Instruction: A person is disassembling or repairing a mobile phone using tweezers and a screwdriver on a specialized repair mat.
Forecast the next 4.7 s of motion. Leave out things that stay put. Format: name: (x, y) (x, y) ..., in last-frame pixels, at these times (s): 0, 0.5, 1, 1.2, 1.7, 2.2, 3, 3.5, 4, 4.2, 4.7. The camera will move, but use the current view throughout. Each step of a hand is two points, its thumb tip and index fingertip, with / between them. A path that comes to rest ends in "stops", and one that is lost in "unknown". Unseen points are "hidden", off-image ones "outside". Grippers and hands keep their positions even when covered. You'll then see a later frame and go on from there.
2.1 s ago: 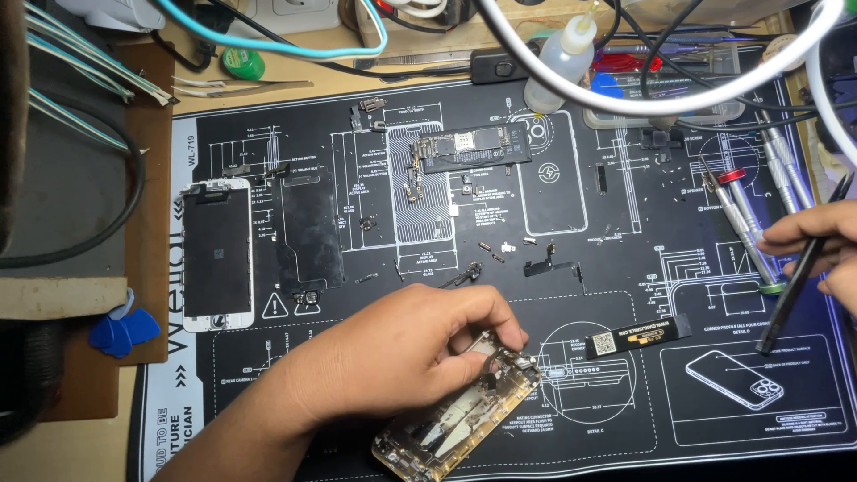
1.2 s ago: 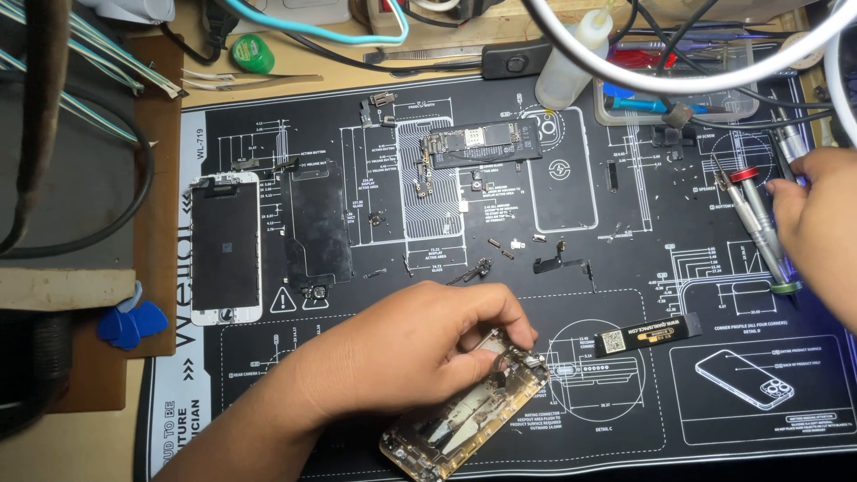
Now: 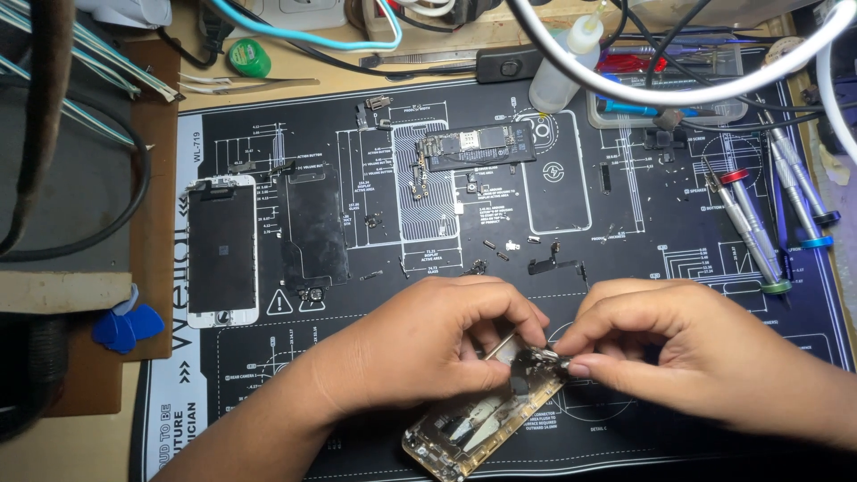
gold phone rear housing: (485, 408) (484, 403) (486, 403) (485, 403) (481, 398) (482, 400) (523, 391) (536, 390) (518, 369) (513, 356) (528, 353)
charging port flex cable: (538, 363) (676, 266) (690, 250) (692, 239) (700, 231) stops
flat black pry tool with QR label: (639, 333) (639, 333) (639, 333) (639, 333) (640, 335) (685, 313) hidden hidden hidden hidden hidden
left hand: (504, 377)/(535, 347) (509, 381)/(533, 333) (512, 381)/(534, 335) (510, 380)/(533, 335) (507, 373)/(531, 325) (507, 370)/(530, 328) (531, 351)/(531, 286) (530, 330)/(530, 287) (500, 311)/(519, 313) (499, 301)/(524, 306) (479, 281)/(491, 241)
right hand: (574, 372)/(558, 363) (711, 255)/(702, 252) (718, 232)/(708, 222) (717, 226)/(717, 213) (666, 341)/(649, 308) (699, 336)/(704, 309) (588, 348)/(547, 320) (601, 307)/(547, 294) (598, 359)/(550, 293) (599, 371)/(544, 301) (604, 350)/(549, 313)

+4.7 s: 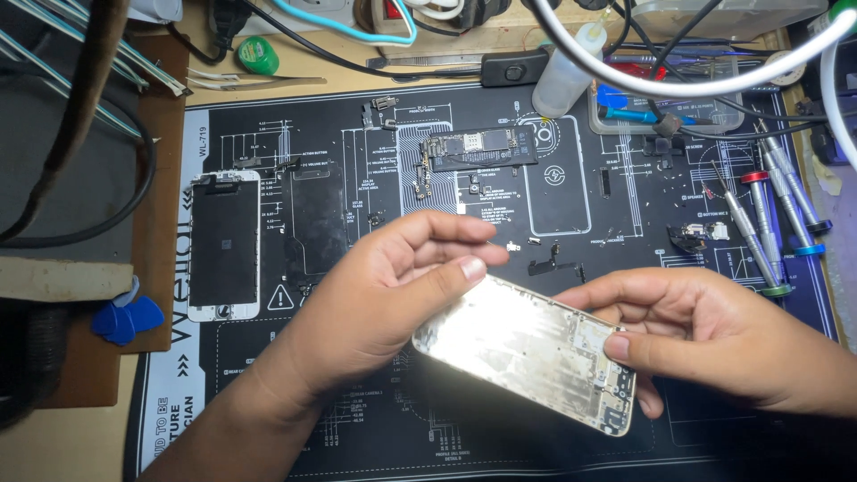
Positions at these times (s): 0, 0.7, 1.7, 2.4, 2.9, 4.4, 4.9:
gold phone rear housing: (528, 351) (528, 366) (538, 324) (583, 332) (585, 396) (550, 366) (548, 368)
left hand: (481, 278)/(493, 240) (502, 297)/(522, 245) (470, 267)/(492, 271) (518, 377)/(528, 316) (518, 388)/(517, 326) (496, 429)/(471, 349) (483, 433)/(470, 351)
right hand: (601, 350)/(548, 313) (592, 392)/(560, 328) (626, 351)/(601, 284) (664, 283)/(611, 228) (589, 374)/(521, 339) (659, 263)/(651, 241) (628, 247)/(618, 233)

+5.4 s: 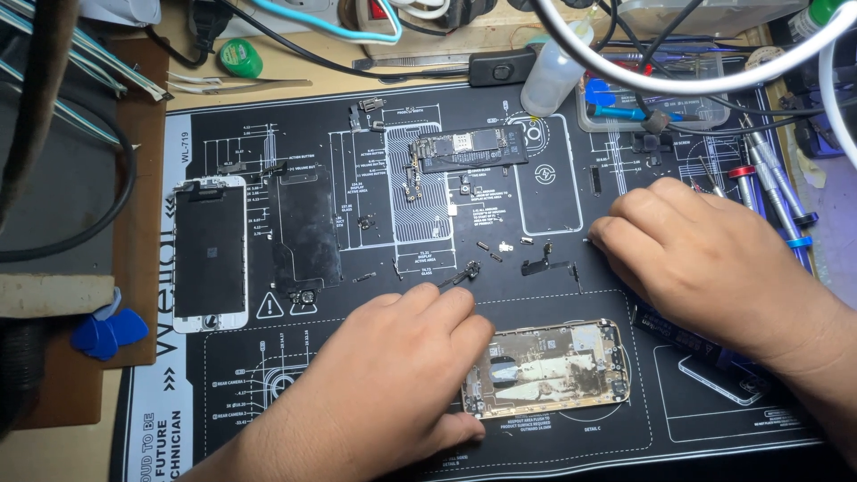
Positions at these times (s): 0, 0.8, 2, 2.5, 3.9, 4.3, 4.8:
tiny metal bracket: (589, 240) (547, 330) (548, 330) (553, 329) (561, 327) (560, 332) hidden
left hand: (481, 443)/(464, 355) (545, 346)/(534, 338) (529, 344)/(525, 333) (543, 332)/(525, 332) (550, 327)/(527, 333) (548, 330)/(528, 343) (520, 340)/(511, 348)
right hand: (612, 241)/(610, 232) (565, 332)/(568, 316) (561, 340)/(590, 351) (569, 335)/(607, 344) (577, 336)/(586, 328) (581, 341)/(589, 337) (762, 213)/(780, 231)

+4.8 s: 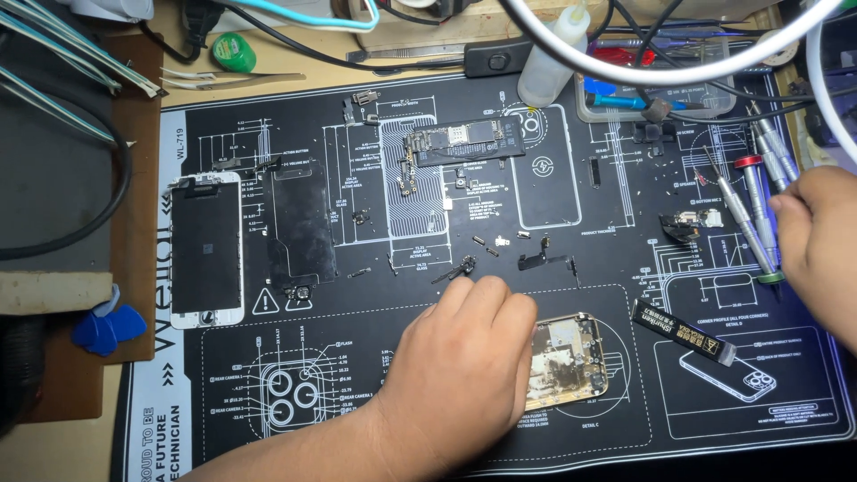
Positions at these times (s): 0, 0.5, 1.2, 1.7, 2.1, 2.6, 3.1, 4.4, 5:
silver screwdriver with red cap: (759, 208) (755, 205) (760, 198) (738, 323) (721, 267) (693, 265) (679, 261) (603, 296) (595, 292)
right hand: (771, 201)/(790, 220) (741, 187)/(770, 205) (752, 226)/(781, 237) (827, 336)/(799, 343) (718, 288)/(688, 259) (703, 280)/(659, 253) (695, 277)/(645, 230) (603, 318)/(565, 291) (599, 316)/(563, 286)

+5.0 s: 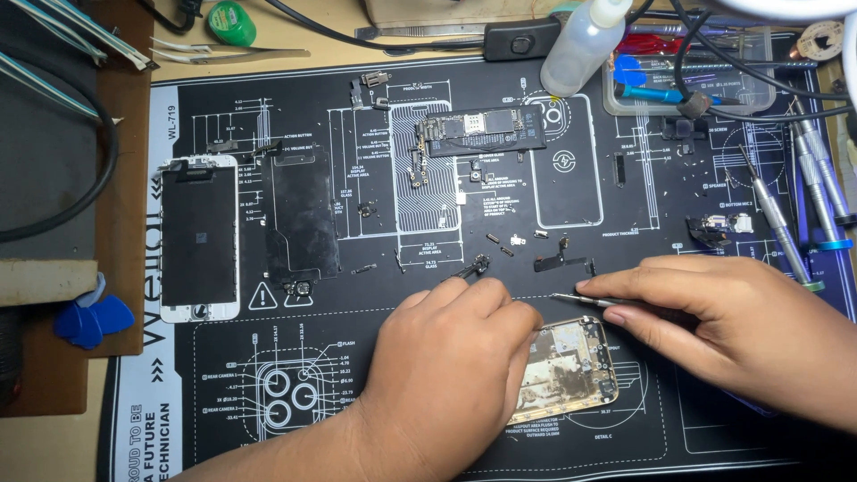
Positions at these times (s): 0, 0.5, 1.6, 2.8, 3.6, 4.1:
silver screwdriver with red cap: (643, 311) (642, 310) (601, 346) (566, 344) (556, 342) (552, 343)
left hand: (525, 338)/(520, 339) (523, 339)/(518, 341) (502, 328)/(481, 337) (494, 325)/(476, 343) (493, 327)/(478, 348) (495, 328)/(481, 350)
right hand: (619, 323)/(580, 290) (620, 323)/(576, 289) (601, 359)/(556, 313) (581, 360)/(545, 307) (570, 362)/(554, 334) (569, 358)/(554, 326)

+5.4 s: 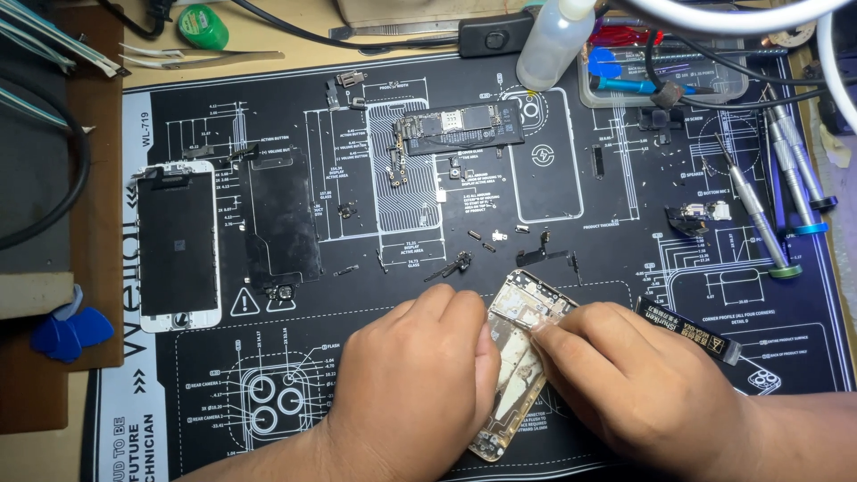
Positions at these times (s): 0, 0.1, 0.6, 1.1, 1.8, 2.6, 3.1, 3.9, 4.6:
gold phone rear housing: (513, 366) (513, 366) (516, 365) (517, 362) (492, 346) (490, 348) stops
silver screwdriver with red cap: (534, 335) (534, 335) (667, 251) (669, 253) (641, 255) (549, 324) (524, 321) stops
left hand: (478, 328)/(463, 347) (478, 329)/(462, 347) (494, 355)/(463, 359) (499, 427)/(461, 354) (464, 396)/(474, 292) (482, 348)/(471, 308) (475, 326)/(464, 328) (482, 329)/(473, 330) (480, 326)/(470, 335)
right hand: (554, 352)/(541, 327) (557, 351)/(540, 326) (665, 265)/(655, 238) (675, 268)/(672, 247) (650, 270)/(639, 244) (570, 337)/(533, 303) (556, 335)/(518, 302) stops

